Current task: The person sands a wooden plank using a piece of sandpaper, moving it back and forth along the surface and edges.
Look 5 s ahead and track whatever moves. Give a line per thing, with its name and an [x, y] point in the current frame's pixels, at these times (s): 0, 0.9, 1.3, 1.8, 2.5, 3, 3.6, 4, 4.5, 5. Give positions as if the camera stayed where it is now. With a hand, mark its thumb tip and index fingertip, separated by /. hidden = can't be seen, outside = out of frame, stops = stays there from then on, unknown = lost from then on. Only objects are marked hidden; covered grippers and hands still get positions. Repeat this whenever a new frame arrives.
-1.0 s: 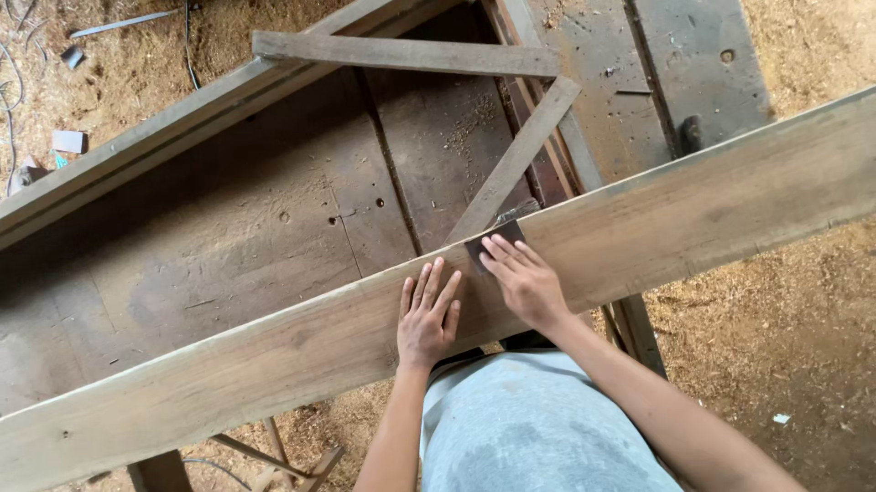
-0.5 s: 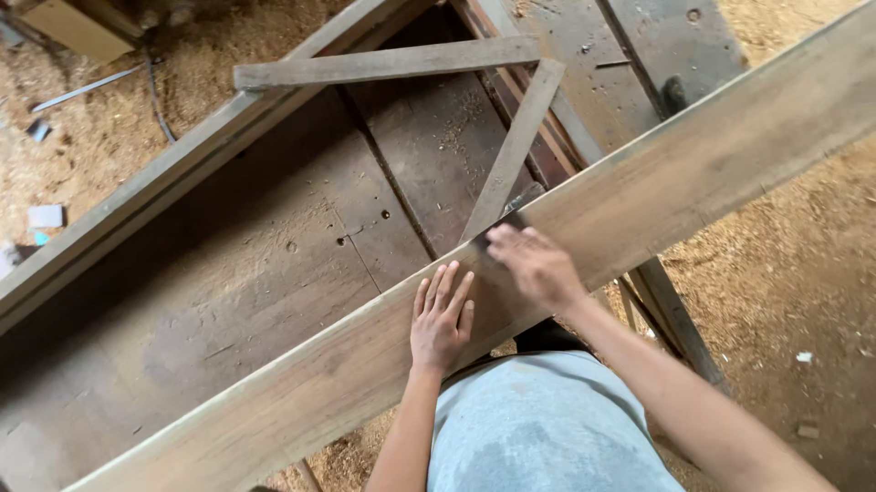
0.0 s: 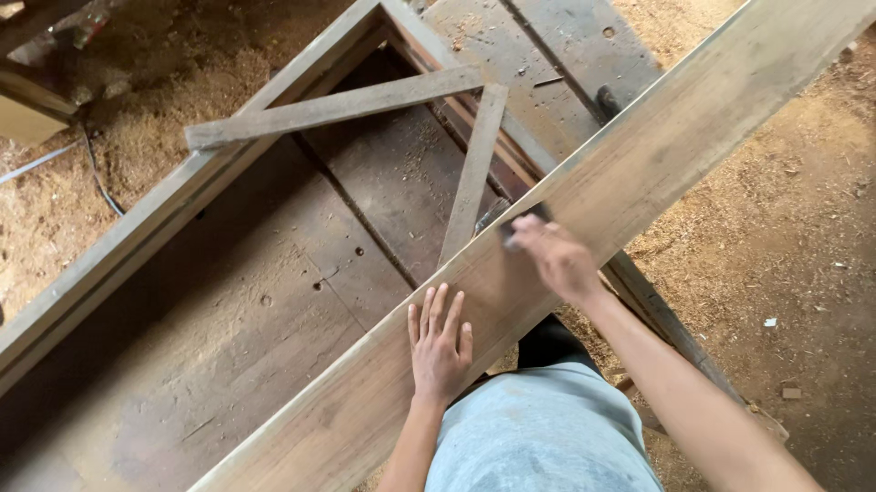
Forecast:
dark square of sandpaper: [524, 225] [557, 220] [560, 233] [542, 239] [509, 239] [510, 253] [522, 247] [527, 248] [517, 239] [516, 244]
left hand: [466, 325]/[459, 293] [525, 273]/[510, 253] [529, 274]/[516, 254] [516, 285]/[500, 264] [465, 314]/[446, 293] [466, 324]/[450, 302] [451, 338]/[427, 325] [447, 342]/[429, 333] [439, 336]/[423, 327] [467, 331]/[422, 321]
right hand: [531, 242]/[515, 243] [577, 232]/[557, 227] [571, 248]/[558, 239] [554, 256]/[541, 245] [513, 265]/[505, 257] [516, 267]/[510, 260] [533, 273]/[529, 266] [534, 265]/[530, 257] [520, 255]/[513, 246] [538, 291]/[508, 263]

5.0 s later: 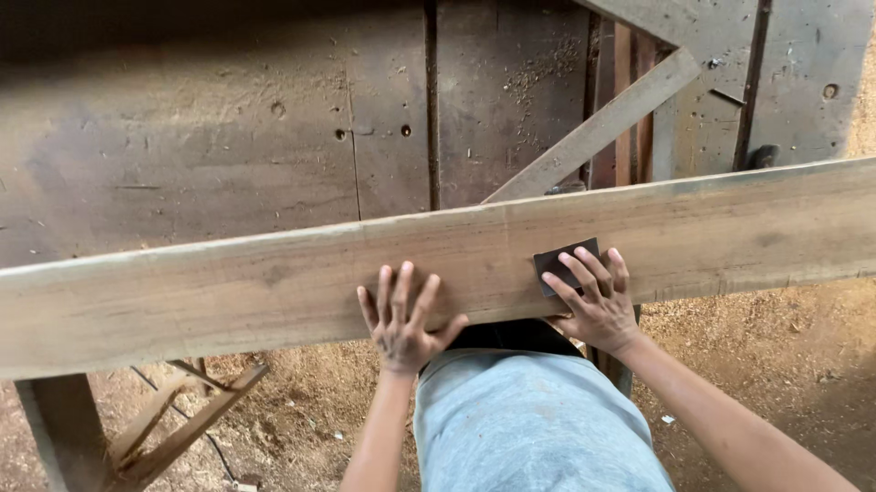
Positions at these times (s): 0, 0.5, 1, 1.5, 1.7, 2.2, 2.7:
dark square of sandpaper: [567, 267] [567, 268] [561, 259] [575, 239] [577, 240] [589, 255] [598, 260]
long wide wooden plank: [493, 264] [492, 271] [489, 258] [499, 215] [497, 210] [501, 210] [504, 211]
left hand: [466, 313]/[435, 274] [408, 317]/[439, 284] [403, 310]/[434, 277] [408, 289]/[447, 258] [412, 296]/[452, 260] [419, 299]/[463, 261] [474, 297]/[467, 246]
right hand: [548, 320]/[547, 279] [566, 309]/[547, 280] [561, 300]/[540, 267] [577, 284]/[556, 251] [584, 286]/[564, 251] [568, 314]/[574, 261] [568, 317]/[582, 266]

